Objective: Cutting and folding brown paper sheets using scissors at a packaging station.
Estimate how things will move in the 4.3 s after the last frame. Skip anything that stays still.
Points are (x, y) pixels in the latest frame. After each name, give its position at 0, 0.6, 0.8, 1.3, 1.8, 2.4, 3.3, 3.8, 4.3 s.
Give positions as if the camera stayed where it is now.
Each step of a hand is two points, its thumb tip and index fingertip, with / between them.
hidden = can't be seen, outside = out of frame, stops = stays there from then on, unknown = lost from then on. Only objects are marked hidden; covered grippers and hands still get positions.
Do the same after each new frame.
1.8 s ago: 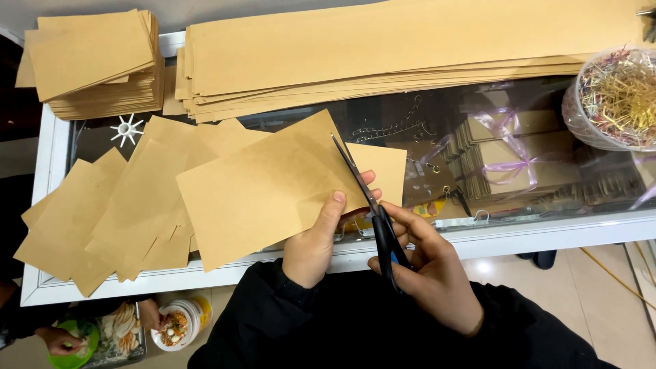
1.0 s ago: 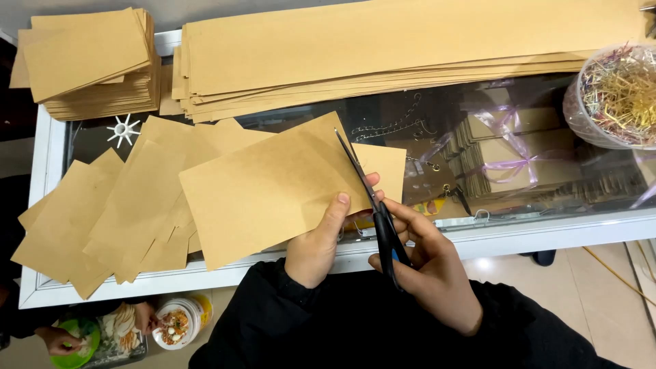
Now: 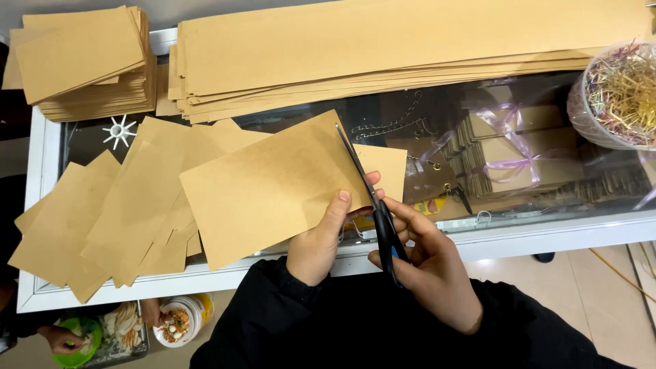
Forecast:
black and blue scissors: (376, 207) (379, 206) (378, 206) (411, 203) (432, 196) (433, 196) (444, 198) (446, 198) (389, 214)
brown paper sheet: (273, 189) (276, 187) (277, 187) (317, 175) (338, 163) (339, 167) (324, 260) (334, 234) (285, 167)
left hand: (345, 189)/(372, 174) (349, 189)/(375, 174) (348, 187)/(375, 174) (389, 188)/(413, 177) (405, 182)/(412, 170) (404, 187)/(409, 175) (352, 214)/(346, 220) (413, 286)/(396, 259) (328, 183)/(323, 169)
right hand: (372, 259)/(382, 200) (375, 258)/(385, 200) (375, 256)/(384, 200) (398, 253)/(415, 198) (414, 241)/(436, 190) (416, 239)/(435, 192) (422, 243)/(414, 209) (411, 228)/(428, 195) (385, 276)/(389, 213)

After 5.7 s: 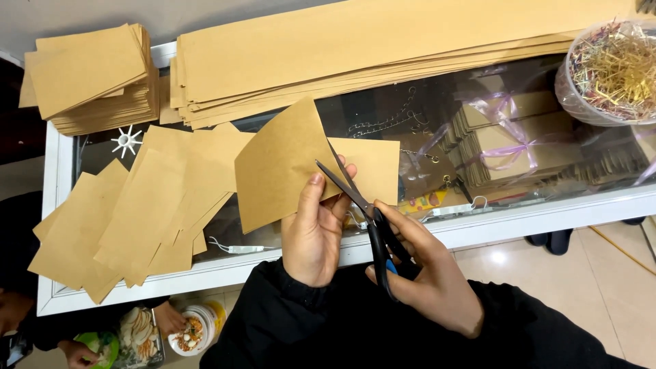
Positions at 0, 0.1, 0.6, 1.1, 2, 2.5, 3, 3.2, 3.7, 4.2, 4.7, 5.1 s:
black and blue scissors: (368, 210) (367, 211) (370, 208) (370, 208) (372, 205) (378, 204) (389, 199) (390, 199) (403, 198) (435, 189) (421, 181) (461, 141)
brown paper sheet: (285, 167) (286, 168) (284, 160) (285, 159) (281, 156) (288, 153) (313, 157) (313, 156) (332, 149) (340, 146) (280, 147) (129, 213)
left hand: (319, 177)/(321, 154) (318, 177)/(318, 152) (318, 171)/(312, 145) (316, 171)/(318, 148) (318, 166)/(327, 150) (324, 164)/(337, 152) (343, 168)/(362, 160) (345, 167)/(365, 158) (361, 160)/(381, 156) (368, 159)/(382, 158) (286, 160)/(294, 145) (164, 183)/(176, 189)
right hand: (369, 272)/(374, 206) (369, 271)/(375, 205) (370, 269)/(377, 203) (371, 266)/(377, 205) (373, 262)/(380, 204) (377, 258)/(385, 201) (382, 256)/(395, 197) (383, 254)/(396, 198) (393, 250)/(408, 198) (421, 229)/(429, 187) (413, 222)/(423, 182) (461, 182)/(474, 146)

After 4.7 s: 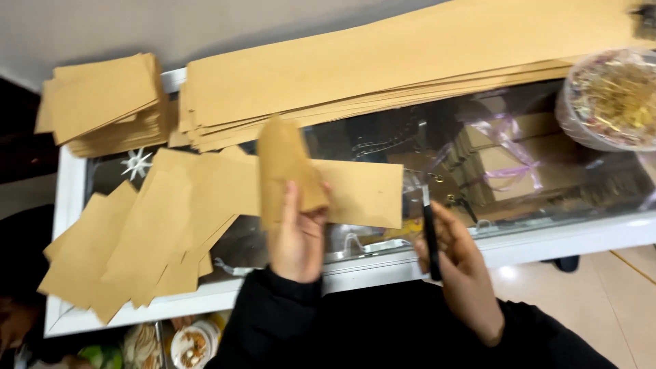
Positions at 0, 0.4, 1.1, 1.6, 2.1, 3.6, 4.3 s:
black and blue scissors: (426, 205) (464, 164) (444, 219) (444, 223) (490, 203) (533, 156) (539, 162)
brown paper sheet: (287, 172) (139, 235) (159, 230) stops
brown paper strip: (343, 191) (343, 191) (303, 183) (306, 188) (308, 198) (349, 187) (358, 205)
left hand: (293, 184)/(301, 169) (174, 205)/(185, 210) (318, 216)/(293, 186) (317, 218)/(297, 195) (325, 222)/(297, 205) (345, 224)/(314, 187) (344, 234)/(316, 198)
right hand: (418, 245)/(428, 204) (466, 204)/(478, 169) (464, 247)/(450, 219) (465, 237)/(448, 215) (508, 215)/(491, 202) (529, 193)/(541, 157) (416, 193)/(417, 178)

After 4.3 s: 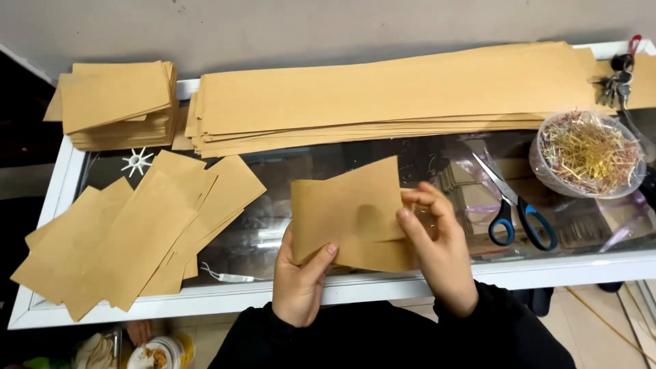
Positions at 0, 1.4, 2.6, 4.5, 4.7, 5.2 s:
brown paper strip: (348, 220) (347, 239) (355, 241) (458, 352) outside outside
left hand: (332, 248)/(309, 212) (321, 241)/(306, 221) (326, 243)/(310, 225) (446, 320)/(449, 324) unknown
right hand: (403, 214)/(404, 201) (407, 222)/(407, 205) (418, 221)/(415, 214) (492, 347)/(494, 355) outside outside

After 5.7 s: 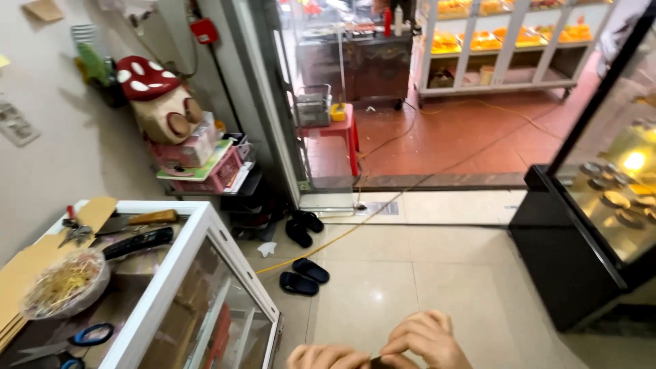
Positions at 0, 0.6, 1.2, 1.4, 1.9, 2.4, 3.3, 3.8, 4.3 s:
brown paper strip: (377, 363) (461, 346) outside outside hidden hidden outside outside outside
left hand: (364, 355)/(366, 356) (420, 339)/(426, 342) outside outside outside outside outside outside outside
right hand: (381, 357)/(387, 355) (475, 351)/(481, 352) outside outside unknown

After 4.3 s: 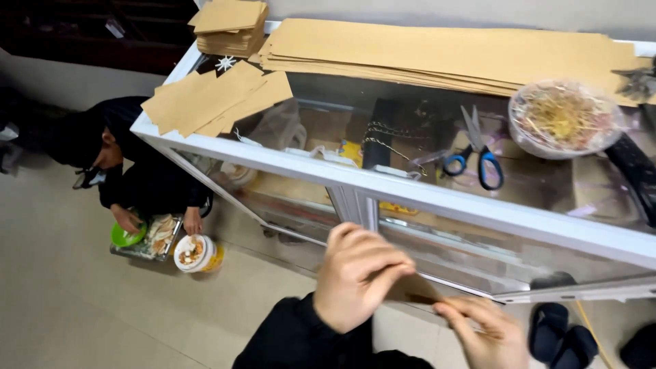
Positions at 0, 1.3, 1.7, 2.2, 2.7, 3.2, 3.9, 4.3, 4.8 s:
black and blue scissors: (477, 149) (477, 149) (486, 171) (484, 140) (394, 128) (394, 131) stops
brown paper strip: (410, 290) (343, 93) (358, 84) (360, 94) (352, 78) stops
left hand: (412, 264)/(409, 270) (365, 108)/(367, 111) (373, 106)/(372, 117) (374, 102)/(385, 106) (372, 87)/(384, 89) stops
right hand: (439, 308)/(441, 304) (444, 149)/(449, 143) (464, 190)/(485, 183) (462, 161)/(488, 140) (378, 154)/(401, 117) (376, 157)/(400, 122) stops

